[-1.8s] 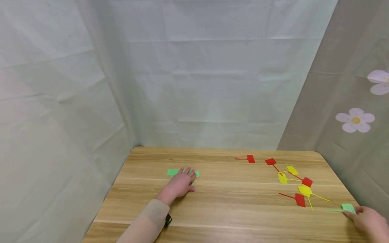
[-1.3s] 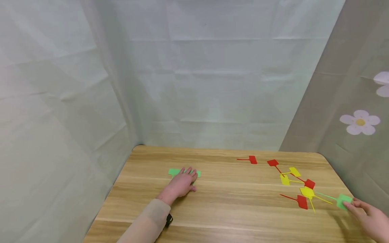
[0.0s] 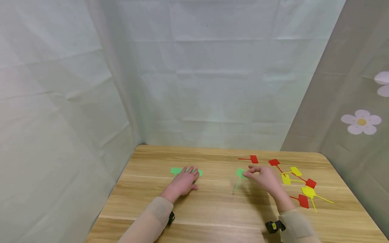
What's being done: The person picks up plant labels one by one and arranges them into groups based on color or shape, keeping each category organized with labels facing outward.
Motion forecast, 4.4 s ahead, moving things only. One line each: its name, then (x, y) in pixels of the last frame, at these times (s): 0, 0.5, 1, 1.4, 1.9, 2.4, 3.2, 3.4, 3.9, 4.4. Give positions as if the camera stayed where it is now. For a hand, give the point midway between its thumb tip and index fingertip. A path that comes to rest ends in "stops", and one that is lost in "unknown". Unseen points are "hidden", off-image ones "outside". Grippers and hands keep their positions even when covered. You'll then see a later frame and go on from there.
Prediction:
green plant label: (241, 173) (218, 169) (209, 172) (209, 173) stops
right hand: (238, 176) (218, 168) (208, 170) (207, 171) stops

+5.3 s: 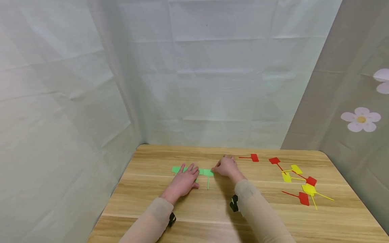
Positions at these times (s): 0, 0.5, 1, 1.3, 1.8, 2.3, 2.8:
left hand: (193, 180) (198, 178) (205, 180) stops
right hand: (208, 171) (212, 166) (225, 175) (229, 183) (236, 185) (251, 162) (250, 156)

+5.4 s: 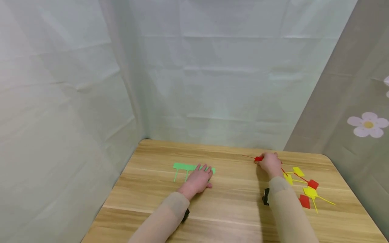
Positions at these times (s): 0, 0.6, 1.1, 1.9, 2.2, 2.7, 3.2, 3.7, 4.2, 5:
red plant label: (258, 159) (257, 156) (246, 164) (225, 169) (222, 169) (221, 171) stops
right hand: (253, 162) (252, 159) (242, 169) (223, 167) (220, 167) (220, 169) stops

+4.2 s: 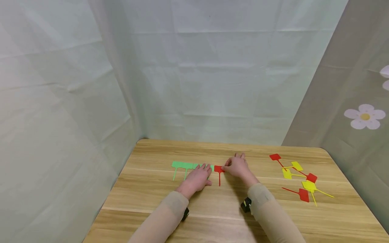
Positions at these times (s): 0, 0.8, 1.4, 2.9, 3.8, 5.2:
right hand: (218, 169) (218, 168) (219, 167) (302, 194) (299, 194) (302, 197)

